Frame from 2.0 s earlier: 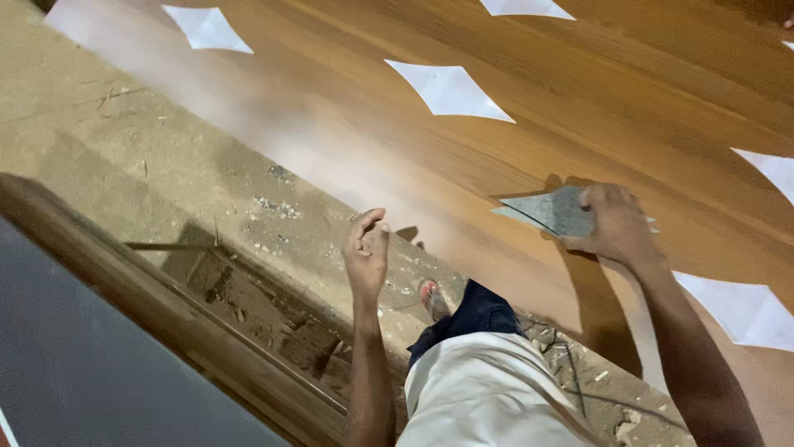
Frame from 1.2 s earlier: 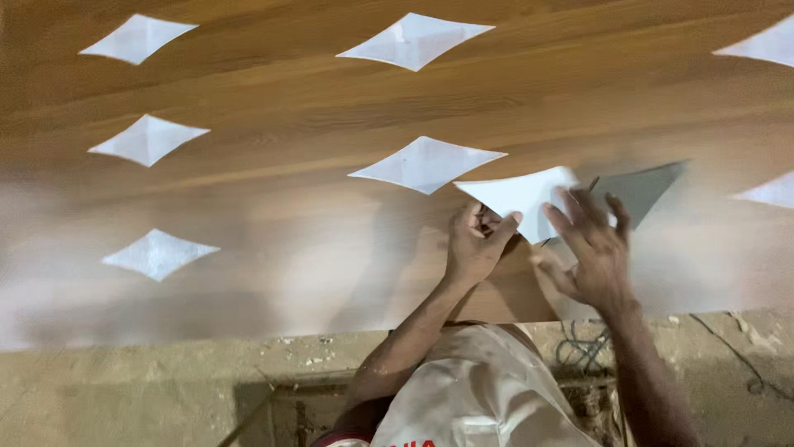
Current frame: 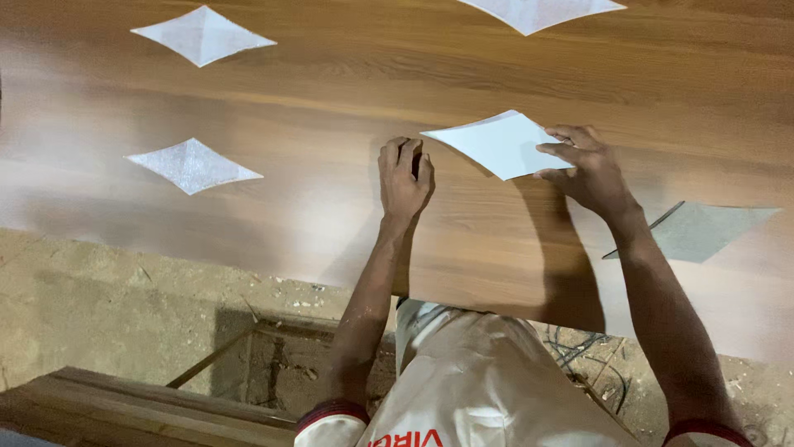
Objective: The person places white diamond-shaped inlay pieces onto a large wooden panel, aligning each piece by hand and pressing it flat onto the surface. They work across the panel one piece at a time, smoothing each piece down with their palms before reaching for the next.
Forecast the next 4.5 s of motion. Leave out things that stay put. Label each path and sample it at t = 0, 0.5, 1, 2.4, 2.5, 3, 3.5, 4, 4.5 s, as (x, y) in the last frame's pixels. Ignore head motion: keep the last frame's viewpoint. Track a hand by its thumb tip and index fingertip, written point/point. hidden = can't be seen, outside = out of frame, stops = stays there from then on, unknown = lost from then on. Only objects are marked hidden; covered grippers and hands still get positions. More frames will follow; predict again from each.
white diamond inlay piece with grey back: (510, 145) (503, 150) (506, 152) (495, 157) stops
left hand: (424, 158)/(418, 141) (425, 164)/(419, 138) (423, 169)/(418, 142) (411, 176)/(419, 151) (413, 175)/(419, 149) (473, 196)/(470, 172) (474, 198)/(471, 173) (469, 195)/(461, 166) (466, 189)/(455, 160)
right hand: (534, 179)/(536, 150) (529, 179)/(530, 151) (532, 183)/(530, 156) (489, 199)/(507, 173) (489, 198)/(506, 175) (489, 198)/(505, 176) (489, 199)/(505, 178) (489, 195)/(505, 175) (484, 194)/(507, 172)

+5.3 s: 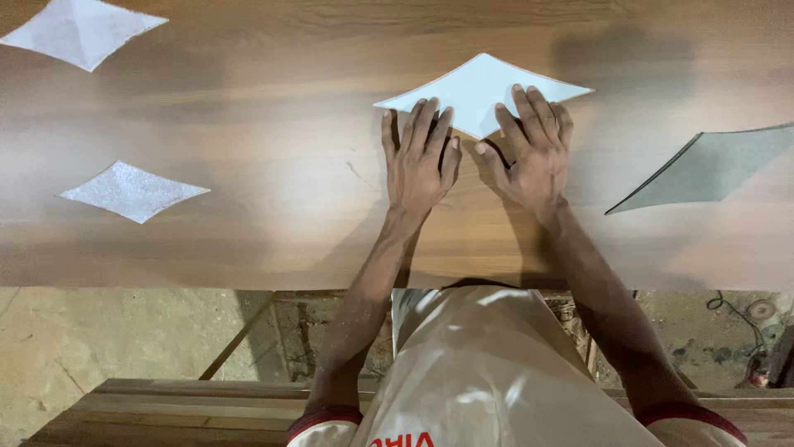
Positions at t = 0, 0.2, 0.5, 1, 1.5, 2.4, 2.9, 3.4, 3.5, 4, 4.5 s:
left hand: (455, 139)/(447, 111) (453, 139)/(446, 112) (454, 140)/(447, 113) (453, 140)/(447, 114) (446, 143)/(446, 113) (462, 123)/(453, 84) (452, 140)/(435, 102) (445, 139)/(432, 102) (445, 139)/(432, 102) (455, 135)/(443, 99) (450, 135)/(438, 100)
right hand: (479, 142)/(502, 109) (475, 147)/(500, 112) (478, 146)/(503, 112) (481, 144)/(502, 111) (510, 143)/(503, 114) (468, 126)/(486, 80) (469, 125)/(492, 76) (466, 124)/(489, 77) (465, 125)/(488, 76) (468, 123)/(490, 75) (517, 131)/(540, 83)

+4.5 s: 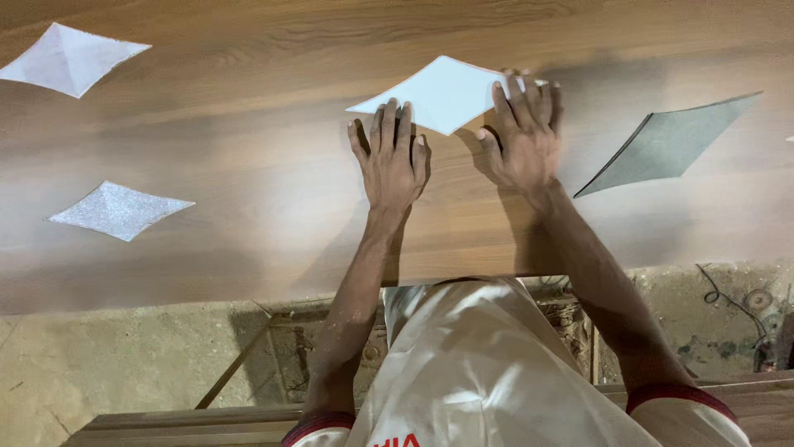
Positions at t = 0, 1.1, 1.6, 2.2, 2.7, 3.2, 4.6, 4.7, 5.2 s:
white diamond inlay piece with grey back: (666, 144) (666, 144) (672, 138) (537, 158) (523, 139) outside outside stops
left hand: (420, 137)/(406, 106) (442, 166)/(428, 137) (526, 190)/(521, 164) (512, 148)/(512, 147) (513, 146)/(506, 131) outside outside outside outside
right hand: (481, 128)/(499, 84) (629, 166)/(715, 172) (634, 149)/(700, 147) (520, 208)/(534, 173) (525, 189)/(530, 125) (520, 1)/outside outside stops

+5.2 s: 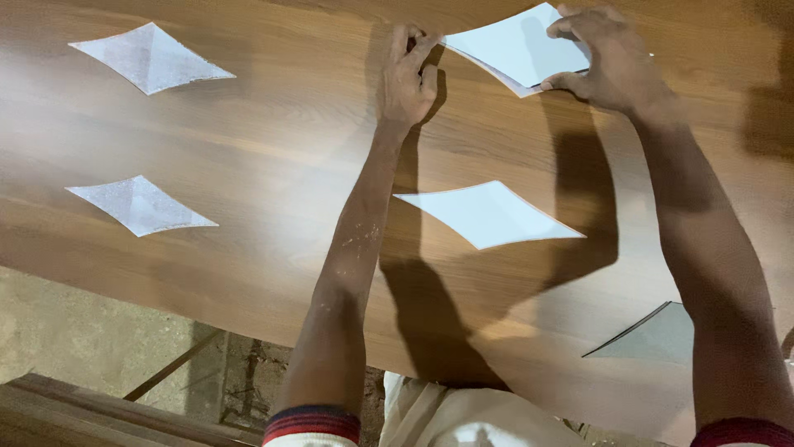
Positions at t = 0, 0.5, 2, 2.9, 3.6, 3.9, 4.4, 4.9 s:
white diamond inlay piece with grey back: (537, 47) (532, 55) (529, 60) stops
left hand: (427, 62)/(442, 29) (430, 64)/(444, 35) (420, 72)/(434, 47) (422, 65)/(437, 34) (424, 71)/(437, 46) (425, 75)/(437, 47) stops
right hand: (542, 90)/(557, 32) (560, 80)/(562, 33) (625, 117)/(633, 73) (633, 122)/(618, 81) (631, 121)/(616, 83) (632, 125)/(616, 85) (639, 122)/(647, 65) (631, 120)/(615, 85)

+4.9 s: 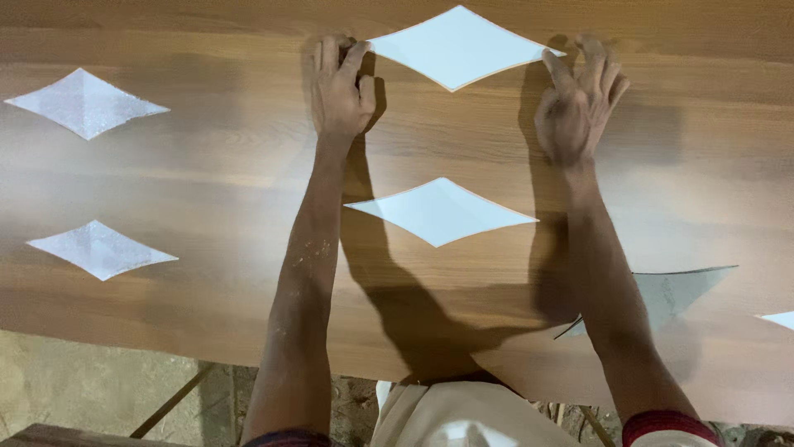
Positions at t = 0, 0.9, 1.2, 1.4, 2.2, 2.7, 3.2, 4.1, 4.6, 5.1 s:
white diamond inlay piece with grey back: (653, 299) (653, 299) (653, 299) (653, 299) (653, 299) (653, 299) (653, 299) (628, 303) (616, 327) (348, 348)
left hand: (361, 81)/(365, 48) (386, 81)/(394, 49) (381, 89)/(392, 54) (383, 89)/(394, 55) (389, 83)/(397, 52) (382, 72)/(374, 37) (359, 57)/(319, 3) (410, 291)/(387, 267) (383, 318)/(361, 293) (340, 345)/(356, 325)
right hand: (571, 94)/(549, 62) (439, 92)/(458, 52) (480, 87)/(503, 52) (497, 80)/(518, 53) (444, 60)/(464, 30) (439, 72)/(461, 40) (472, 115)/(505, 69) (575, 290)/(670, 284) (574, 319)/(665, 312) (337, 377)/(367, 335)

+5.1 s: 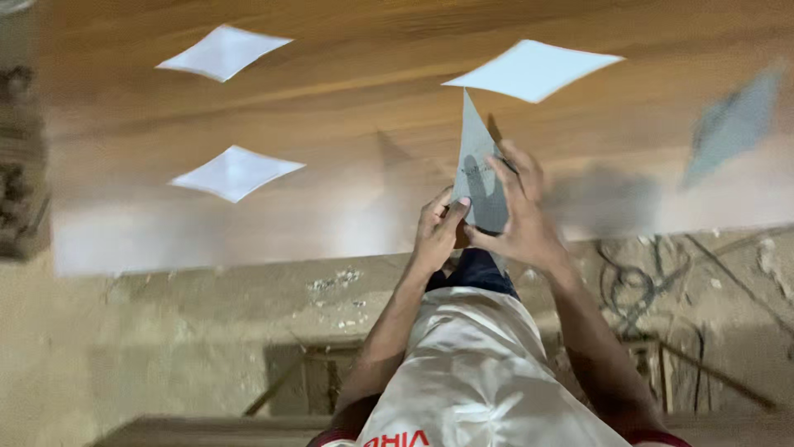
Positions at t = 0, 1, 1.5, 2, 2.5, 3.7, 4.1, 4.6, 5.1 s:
white diamond inlay piece with grey back: (479, 184) (300, 181) (264, 184) (245, 182) (248, 168) (234, 169) (235, 170) (234, 175) (241, 182)
left hand: (465, 200)/(474, 186) (281, 193)/(276, 180) (265, 197)/(265, 198) (192, 208)/(212, 183) (177, 196)/(168, 178) (192, 200)/(191, 178) (192, 199)/(191, 181) (190, 203)/(190, 186) (191, 212)/(194, 193)
right hand: (466, 233)/(498, 160) (335, 191)/(342, 171) (278, 217)/(275, 164) (270, 214)/(265, 166) (280, 193)/(267, 152) (274, 192)/(259, 150) (277, 191)/(262, 152) (272, 195)/(264, 176) (293, 210)/(300, 181)

